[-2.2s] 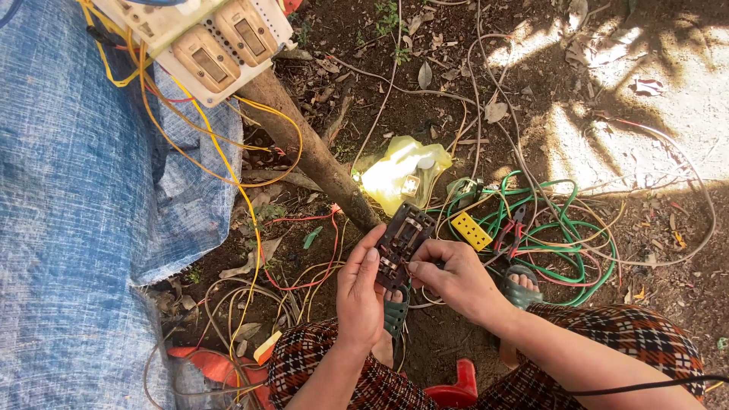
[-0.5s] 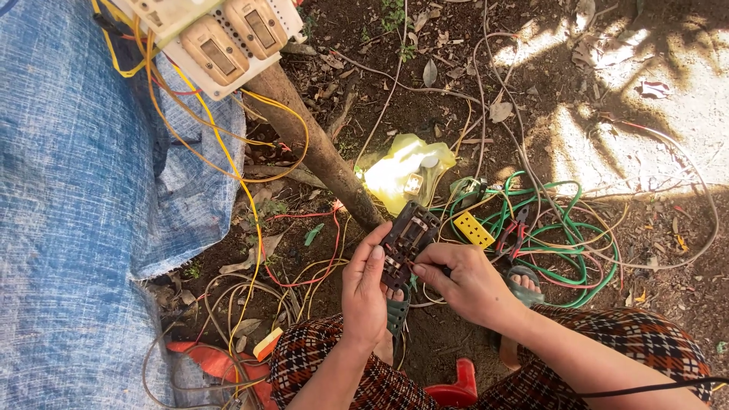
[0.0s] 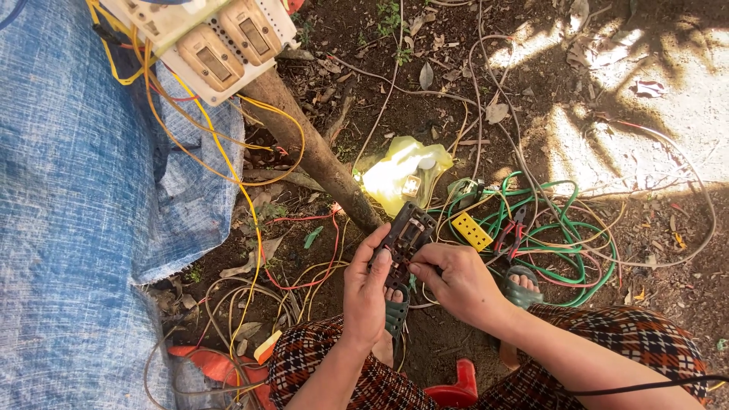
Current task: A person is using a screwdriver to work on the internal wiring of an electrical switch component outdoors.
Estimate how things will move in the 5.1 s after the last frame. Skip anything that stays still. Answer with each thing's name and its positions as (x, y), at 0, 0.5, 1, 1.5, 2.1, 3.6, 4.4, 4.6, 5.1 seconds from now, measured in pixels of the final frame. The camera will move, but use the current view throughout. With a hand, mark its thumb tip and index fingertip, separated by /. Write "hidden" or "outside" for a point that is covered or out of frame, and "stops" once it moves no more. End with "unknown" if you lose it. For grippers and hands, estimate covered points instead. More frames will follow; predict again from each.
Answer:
black electrical switch component: (403, 244) (406, 237) (403, 233) (408, 239) (402, 237) (399, 236) (399, 220) (400, 215) (397, 213)
black-handled screwdriver: hidden hidden hidden hidden (510, 257) (452, 245) (442, 224) (441, 218) (447, 221)
left hand: (384, 252)/(390, 227) (414, 271)/(396, 220) (409, 266)/(386, 221) (424, 274)/(393, 227) (413, 266)/(393, 234) (408, 257)/(390, 221) (411, 244)/(389, 215) (413, 238)/(390, 210) (409, 235)/(386, 208)
right hand: (411, 267)/(416, 273) (414, 261)/(418, 268) (434, 259)/(427, 244) (419, 265)/(420, 267) (544, 200)/(505, 210) (444, 257)/(439, 231) (453, 237)/(453, 215) (447, 233)/(457, 204) (447, 235)/(449, 215)

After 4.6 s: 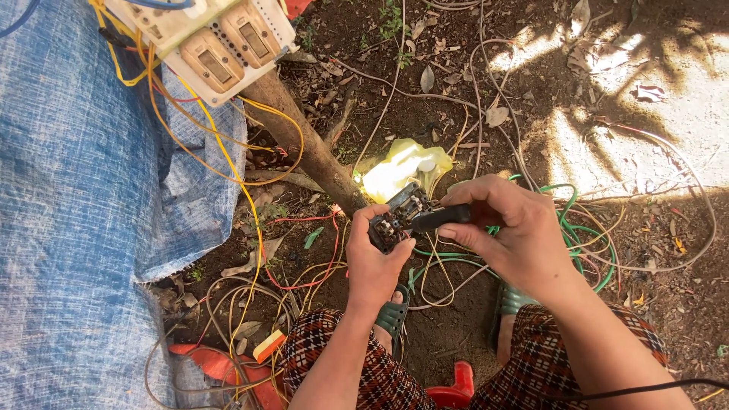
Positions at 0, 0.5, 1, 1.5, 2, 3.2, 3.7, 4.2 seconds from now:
black electrical switch component: (398, 216) (395, 214) (390, 215) (390, 218) (388, 214) (369, 157) (363, 147) (358, 153)
black-handled screwdriver: (435, 219) (440, 221) (427, 223) (426, 233) (426, 234) (418, 178) (418, 161) (420, 166)
left hand: (410, 239)/(388, 211) (407, 236)/(384, 209) (403, 236)/(380, 211) (403, 240)/(380, 212) (401, 235)/(378, 208) (380, 178)/(357, 147) (376, 169)/(353, 141) (371, 176)/(353, 149)
right hand: (441, 233)/(451, 205) (440, 235)/(442, 215) (432, 242)/(441, 212) (438, 251)/(436, 225) (425, 254)/(430, 232) (414, 187)/(431, 169) (414, 169)/(434, 152) (424, 170)/(445, 157)

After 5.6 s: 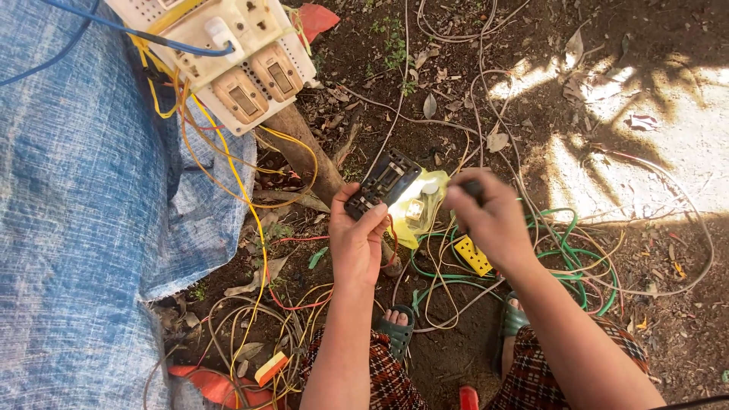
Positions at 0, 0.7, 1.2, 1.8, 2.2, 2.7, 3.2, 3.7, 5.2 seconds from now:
black electrical switch component: (383, 187) (415, 191) (425, 200) (431, 199) (431, 202) (436, 210) (440, 216) (427, 217) (436, 231)
black-handled screwdriver: (468, 191) (445, 212) (442, 216) (437, 225) (434, 234) (438, 243) (437, 244) hidden hidden
left hand: (383, 207)/(357, 189) (416, 213)/(397, 194) (417, 204)/(406, 191) (401, 205)/(413, 196) (399, 203)/(415, 195) (398, 209)/(417, 202) (408, 203)/(425, 197) (408, 212)/(412, 194) (437, 244)/(438, 214)
right hand: (454, 195)/(450, 189) (419, 214)/(423, 212) (411, 214)/(433, 228) (410, 235)/(413, 234) (403, 240)/(411, 241) (406, 245)/(413, 257) (403, 236)/(405, 246) (402, 237)/(406, 242) (453, 208)/(444, 212)

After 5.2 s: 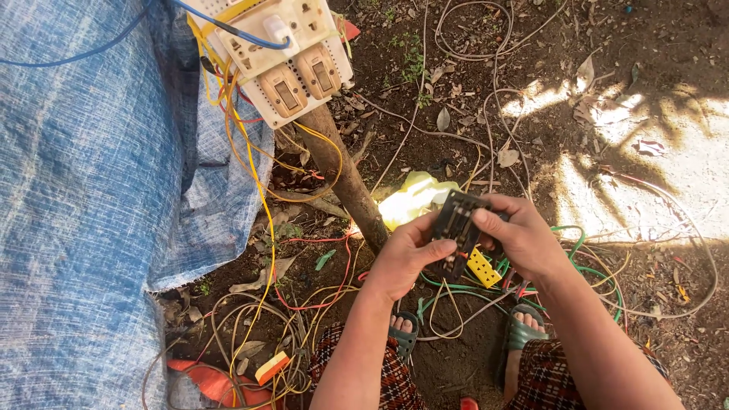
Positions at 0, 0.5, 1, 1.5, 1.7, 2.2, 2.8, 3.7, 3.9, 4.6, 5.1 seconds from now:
black electrical switch component: (454, 232) (446, 222) (447, 228) (446, 229) (447, 232) (449, 233) (438, 227) (448, 235) stops
black-handled screwdriver: hidden (484, 220) (488, 220) (487, 222) (489, 220) (490, 220) (536, 219) (496, 233) (499, 234) (508, 227) (502, 232)
left hand: (454, 246)/(455, 217) (456, 227)/(452, 222) (442, 216)/(453, 207) (443, 214)/(455, 208) (435, 209)/(450, 203) (442, 205)/(463, 218) (424, 206)/(439, 200) (448, 216)/(452, 205) (443, 209)/(444, 197) (437, 209)/(437, 195) (442, 219)/(436, 205)
right hand: (473, 210)/(463, 215) (453, 213)/(451, 208) (454, 213)/(450, 210) (456, 217)/(451, 219) (459, 213)/(454, 219) (459, 207)/(454, 216) (589, 168)/(547, 196) (461, 230)/(462, 222) (459, 233)/(463, 229) (472, 219)/(478, 218) (463, 225)/(473, 224)

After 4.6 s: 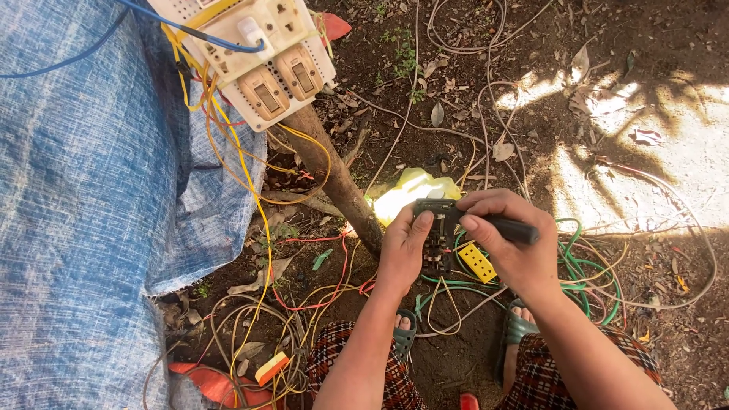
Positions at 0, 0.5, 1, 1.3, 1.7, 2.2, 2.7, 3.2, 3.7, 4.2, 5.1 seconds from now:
black electrical switch component: (436, 233) (436, 237) (432, 238) (434, 238) (435, 236) (433, 229) (429, 229) (431, 224) (431, 221) stops
left hand: (428, 208)/(429, 193) (434, 217)/(428, 203) (425, 211)/(422, 199) (431, 215)/(426, 203) (435, 211)/(435, 209) (422, 205)/(432, 206) (428, 208)/(437, 212) (439, 210)/(438, 222) (443, 216)/(432, 227) stops
right hand: (461, 218)/(467, 217) (452, 224)/(462, 223) (472, 220)/(478, 204) (461, 222)/(482, 207) (467, 221)/(480, 208) (481, 217)/(493, 205) (473, 222)/(485, 210) (465, 221)/(478, 208) (472, 219)/(486, 208) (462, 227)/(469, 213) (467, 226)/(476, 198)

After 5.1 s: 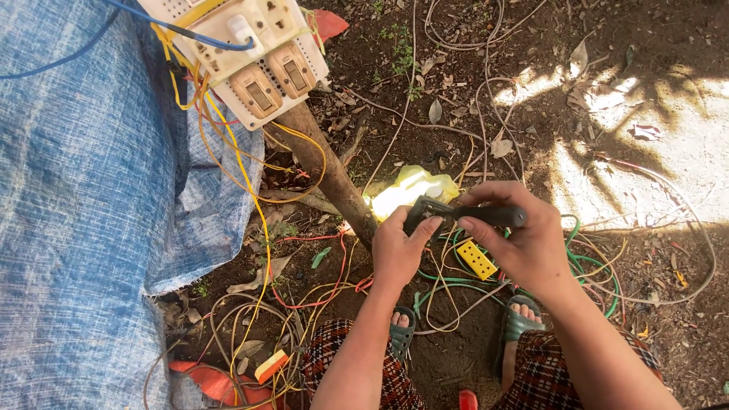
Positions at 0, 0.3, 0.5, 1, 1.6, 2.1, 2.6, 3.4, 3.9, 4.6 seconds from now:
black-handled screwdriver: (482, 215) (477, 218) (477, 218) (473, 216) (469, 218) (467, 221) (470, 218) (475, 213) (475, 210) (477, 206)

